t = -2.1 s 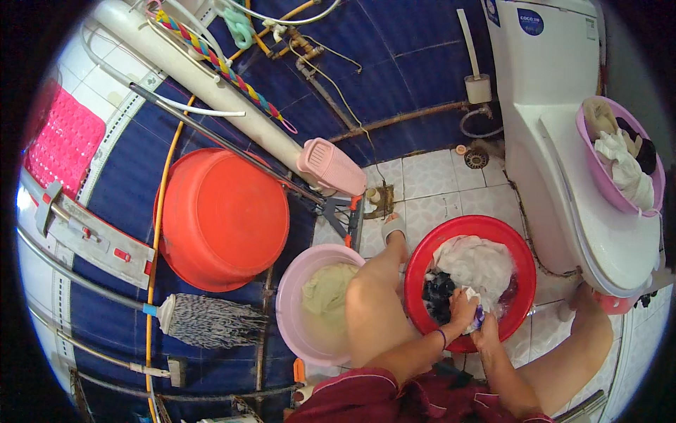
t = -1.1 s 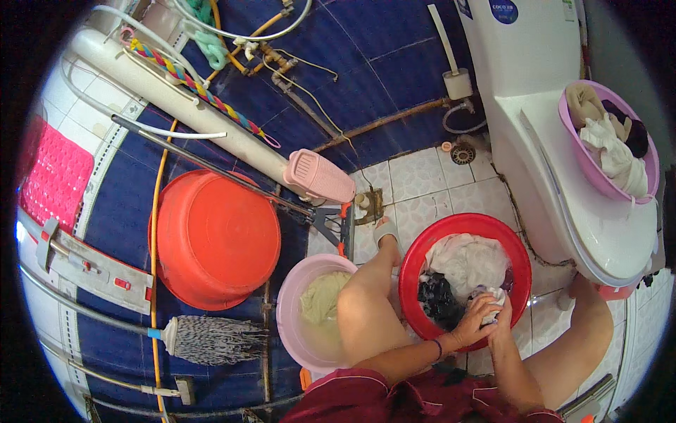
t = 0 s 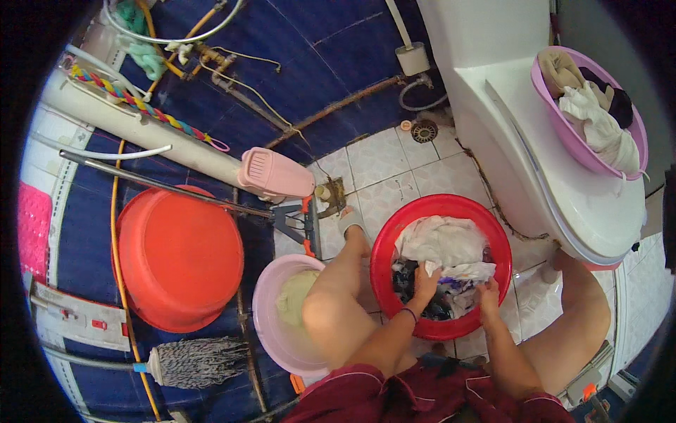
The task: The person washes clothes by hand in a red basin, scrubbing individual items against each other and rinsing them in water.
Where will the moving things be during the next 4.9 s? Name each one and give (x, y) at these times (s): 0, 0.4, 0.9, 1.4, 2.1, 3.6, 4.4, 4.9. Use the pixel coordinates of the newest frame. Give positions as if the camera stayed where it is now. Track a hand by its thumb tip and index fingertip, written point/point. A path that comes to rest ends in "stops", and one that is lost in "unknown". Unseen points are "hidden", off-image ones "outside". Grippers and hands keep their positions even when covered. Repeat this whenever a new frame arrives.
white garment with purple trim: (461, 281) (459, 295) (468, 294) (479, 280) (452, 298) (445, 296) (475, 274) (469, 281)
left hand: (443, 274)/(438, 266) (436, 296)/(439, 291) (460, 289)/(455, 282) (468, 297)/(470, 282) (442, 280)/(444, 256) (458, 281)/(451, 276) (443, 310)/(454, 296) (441, 296)/(447, 285)
right hand: (478, 284)/(485, 274) (467, 292)/(465, 289) (477, 281)/(466, 286) (471, 279)/(465, 273) (452, 297)/(447, 282) (457, 284)/(454, 279) (467, 292)/(474, 282) (463, 289)/(467, 292)

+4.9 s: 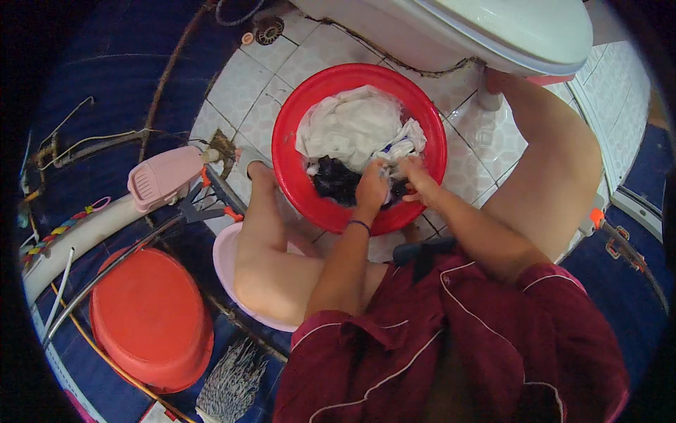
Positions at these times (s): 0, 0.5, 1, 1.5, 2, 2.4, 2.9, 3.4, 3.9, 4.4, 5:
white garment with purple trim: (400, 147) (384, 178) (409, 160) (374, 172) (397, 171) (400, 171) (394, 162) (417, 154) (407, 146) (415, 164) (398, 200)
left hand: (379, 177)/(379, 164) (382, 158)/(375, 159) (409, 168)/(405, 168) (356, 150)/(369, 138) (384, 186)/(383, 165) (394, 173)/(389, 163) (421, 164)/(411, 160) (422, 162)/(415, 161) (402, 181)/(402, 172) (390, 149)/(395, 141) (379, 143)/(387, 136)
right hand: (396, 161)/(405, 159) (385, 158)/(377, 152) (402, 160)/(396, 152) (391, 192)/(375, 188) (411, 156)/(404, 142) (405, 151)/(397, 165) (394, 158)/(388, 158) (408, 151)/(403, 151) (400, 166)/(408, 149) (411, 150)/(402, 154) (397, 199)/(405, 182)

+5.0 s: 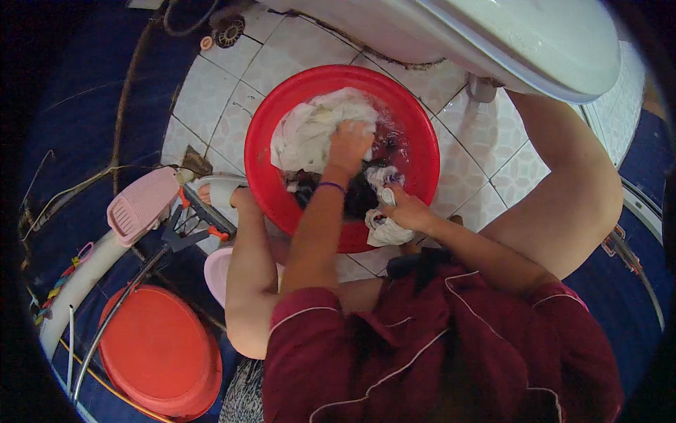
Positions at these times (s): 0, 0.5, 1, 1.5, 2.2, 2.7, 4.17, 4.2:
white garment with purple trim: (387, 209) (387, 195) (393, 175) (383, 143) (381, 169) (369, 182) (385, 149) (385, 147)
large white garment: (317, 128) (303, 111) (317, 133) stops
black garment: (354, 195) (354, 195) (339, 173) (341, 194) (321, 201) stops
left hand: (362, 146)/(369, 138) (264, 149)/(268, 138) (377, 195)/(383, 171) (340, 200)/(334, 194) (378, 158)/(363, 146) (368, 169)/(361, 169) (375, 183)/(373, 172) (373, 181)/(372, 171)
right hand: (386, 210)/(393, 188) (387, 207)/(392, 183) (404, 167)/(410, 149) (401, 185)/(389, 161) (402, 162)/(397, 170) (372, 174)/(364, 173) (387, 174)/(390, 168) (387, 170)/(390, 169)

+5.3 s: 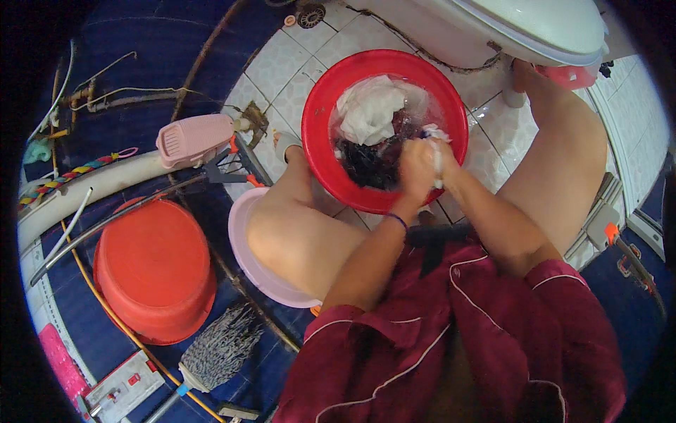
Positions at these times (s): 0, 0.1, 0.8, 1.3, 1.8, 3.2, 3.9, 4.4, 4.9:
white garment with purple trim: (434, 148) (396, 162) (404, 163) (409, 140) (404, 125) (424, 135) (416, 130) (420, 136) (412, 137)
left hand: (418, 144)/(415, 144) (387, 135)/(389, 140) (405, 136)/(395, 118) (391, 133)/(411, 132) (389, 142)/(374, 133) (426, 149)/(421, 132) (434, 155)/(430, 130) (419, 144)/(409, 124) (401, 138)/(388, 125)
right hand: (416, 140)/(414, 144) (403, 145)/(397, 144) (408, 171)/(395, 132) (407, 139)/(393, 131) (413, 128)/(410, 110) (415, 141)/(406, 136) (417, 132)/(407, 125) (409, 147)/(400, 138) (403, 142)/(394, 138)

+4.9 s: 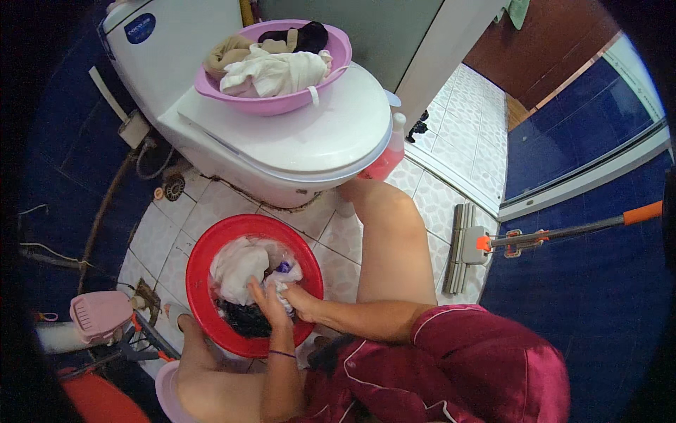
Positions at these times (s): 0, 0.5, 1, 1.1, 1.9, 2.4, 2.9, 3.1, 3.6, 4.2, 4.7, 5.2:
white garment with purple trim: (283, 279) (281, 255) (284, 270) (280, 272) (287, 282) (284, 279) (283, 285) (287, 269) (283, 276) (293, 280) (279, 276) (289, 278)
left hand: (274, 284)/(262, 275) (286, 282)/(278, 276) (292, 311)/(289, 304) (287, 313)/(284, 307) (281, 293)/(276, 283) (291, 288)/(280, 273) (280, 280)/(267, 268) (305, 284)/(295, 271) (271, 279)/(290, 288) (283, 294)/(276, 277) (269, 291)/(263, 289) (286, 311)/(280, 304)
right hand: (278, 286)/(270, 285) (278, 274)/(281, 254) (278, 302)/(274, 280) (274, 306)/(272, 285) (275, 277)/(269, 275) (281, 278)/(277, 272) (280, 283)/(273, 280) (289, 262)/(284, 270) (284, 257)/(277, 266) (283, 262)/(270, 270) (289, 256)/(287, 241) (290, 300)/(295, 299)

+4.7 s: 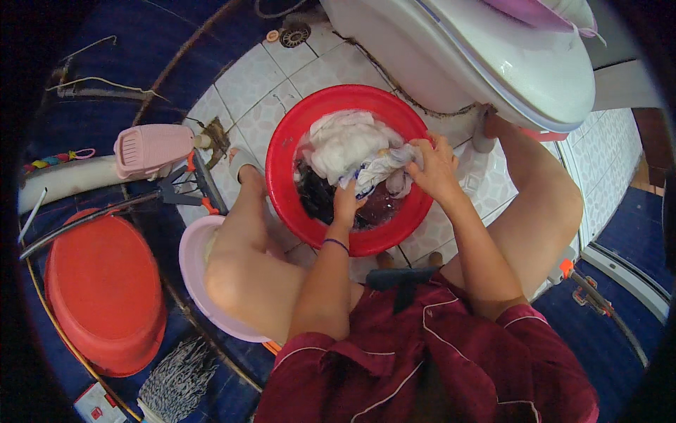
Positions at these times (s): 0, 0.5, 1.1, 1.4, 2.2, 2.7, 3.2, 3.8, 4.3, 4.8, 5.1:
white garment with purple trim: (382, 172) (387, 178) (392, 187) (382, 187) (388, 187) (401, 178) (388, 187) (390, 174) (393, 173) (392, 183) (383, 180)
left hand: (360, 182)/(352, 176) (364, 208)/(361, 198) (390, 190)/(388, 178) (371, 173)/(357, 160) (375, 173)/(358, 159) (398, 185)/(389, 166) (366, 174)/(383, 179) (365, 195)/(356, 183) (378, 195)/(382, 190) (393, 195)/(387, 173) (377, 177)/(362, 162)
right hand: (412, 160)/(418, 143) (380, 202)/(382, 202) (398, 173)/(387, 171) (385, 182)/(376, 177) (389, 186)/(379, 179) (401, 179)/(389, 179) (401, 169)/(386, 169) (406, 173)/(408, 167) (396, 182)/(391, 193) (398, 182)/(385, 181) (389, 182)/(375, 182)

